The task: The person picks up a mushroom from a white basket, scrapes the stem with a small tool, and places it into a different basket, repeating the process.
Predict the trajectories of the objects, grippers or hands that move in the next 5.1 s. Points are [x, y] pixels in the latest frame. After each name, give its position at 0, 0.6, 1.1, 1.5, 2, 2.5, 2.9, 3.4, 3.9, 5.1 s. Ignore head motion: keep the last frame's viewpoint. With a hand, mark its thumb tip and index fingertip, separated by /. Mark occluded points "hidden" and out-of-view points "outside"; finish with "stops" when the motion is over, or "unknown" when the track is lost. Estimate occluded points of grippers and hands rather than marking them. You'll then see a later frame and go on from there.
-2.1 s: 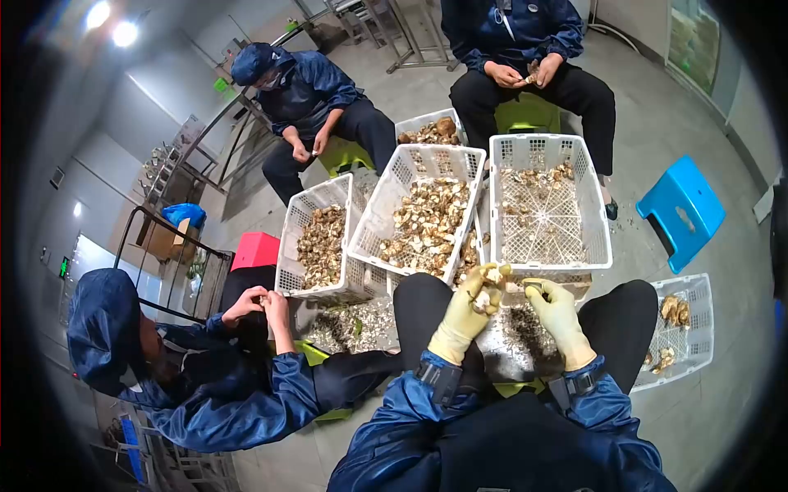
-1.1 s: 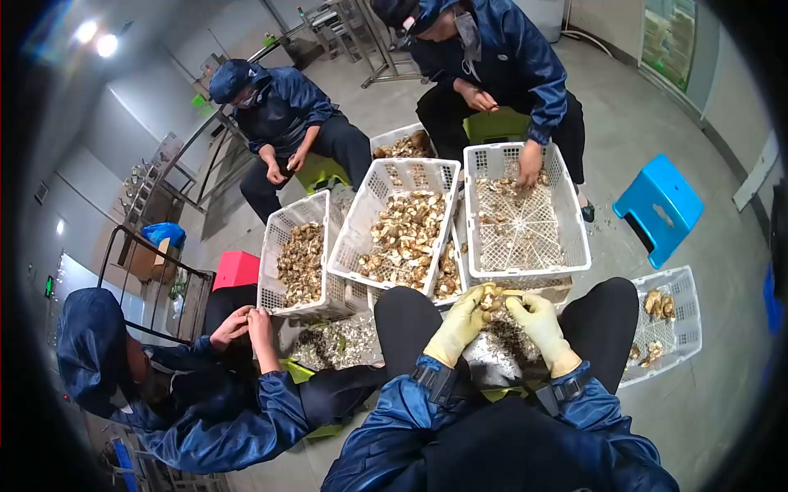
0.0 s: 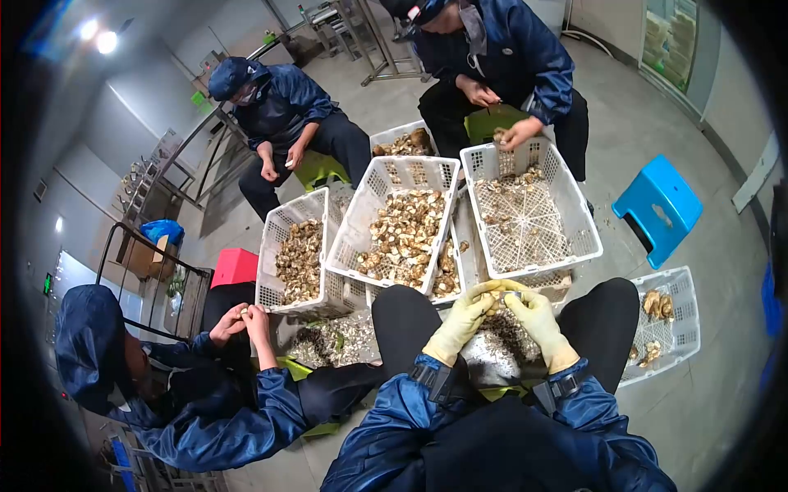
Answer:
left hand: [493, 297]/[499, 284] [496, 299]/[501, 287] [487, 295]/[501, 284] [491, 295]/[501, 283] [495, 301]/[497, 285] [491, 293]/[498, 283] [482, 287]/[494, 278] [481, 290]/[497, 285] [488, 289]/[491, 278] [476, 283]/[488, 277]

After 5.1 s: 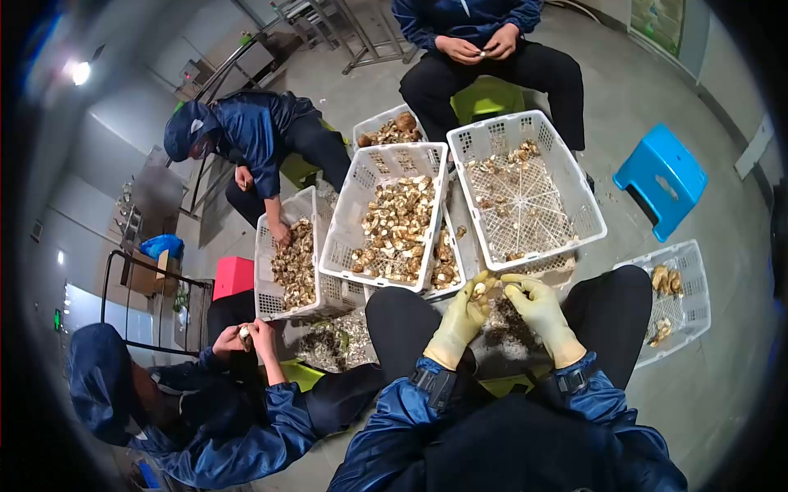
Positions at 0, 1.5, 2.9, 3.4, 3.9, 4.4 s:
small metal scraping tool: [502, 285] [539, 247] [537, 254] [539, 267] [501, 295] [482, 309]
handful of brown mushrooms: hidden hidden [526, 245] [518, 239] [482, 304] [465, 310]
left hand: [470, 282]/[484, 273] [573, 229]/[580, 230] [523, 249]/[524, 241] [511, 230]/[518, 224] [487, 304]/[485, 293] [474, 305]/[471, 297]
right hand: [509, 289]/[507, 282] [545, 254]/[542, 254] [542, 259]/[540, 256] [546, 272]/[543, 265] [513, 300]/[513, 298] [491, 313]/[486, 304]

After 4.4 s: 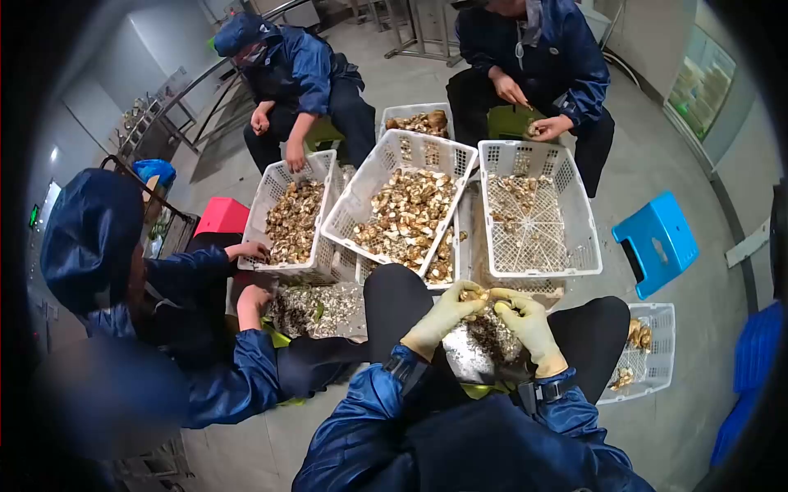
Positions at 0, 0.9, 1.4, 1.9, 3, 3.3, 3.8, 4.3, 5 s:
small metal scraping tool: [491, 303] [493, 309] [504, 302] [511, 297] stops
handful of brown mushrooms: [475, 300] [481, 307] [480, 304] [489, 299] stops
left hand: [487, 297]/[483, 290] [492, 313]/[488, 302] [464, 282]/[472, 274] [492, 309]/[486, 267] [491, 304]/[496, 292] [490, 304]/[495, 290] [488, 303]/[494, 291] [491, 305]/[494, 293] [488, 301]/[498, 298]
right hand: [500, 308]/[496, 300] [500, 311]/[496, 303] [507, 302]/[503, 301] [516, 294]/[511, 294] [517, 297]/[512, 297] stops

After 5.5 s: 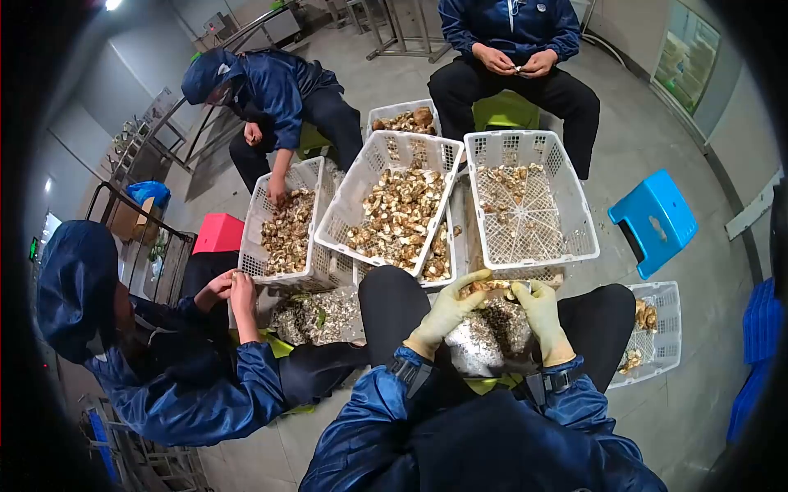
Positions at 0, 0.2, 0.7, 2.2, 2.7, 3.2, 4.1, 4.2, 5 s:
left hand: [486, 294]/[489, 272] [483, 290]/[486, 273] [479, 283]/[487, 278] [470, 276]/[486, 301] [471, 281]/[488, 301] [472, 279]/[487, 301] [473, 281]/[484, 290] [473, 282]/[485, 288] [473, 285]/[488, 279]
right hand: [514, 286]/[510, 287] [508, 288]/[507, 283] [508, 288]/[506, 281] [505, 294]/[503, 289] [502, 297]/[501, 292] [502, 298]/[500, 293] [505, 296]/[502, 291] stops

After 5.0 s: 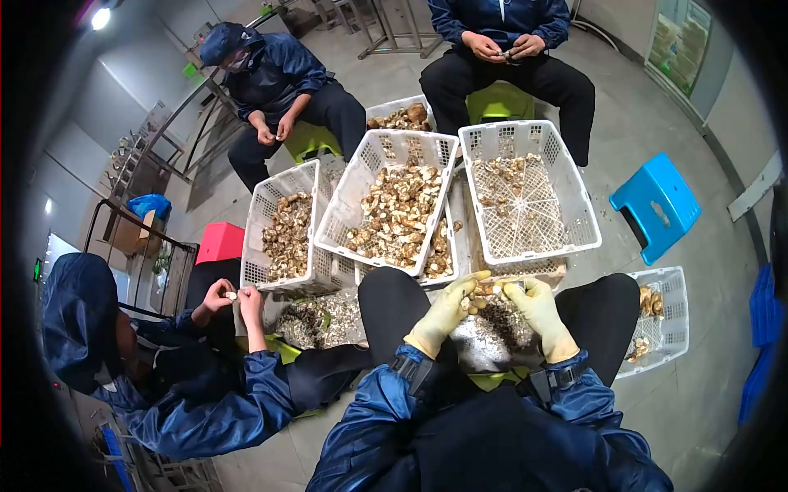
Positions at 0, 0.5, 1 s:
left hand: [472, 282]/[487, 276] [475, 280]/[488, 297] [468, 270]/[495, 286]

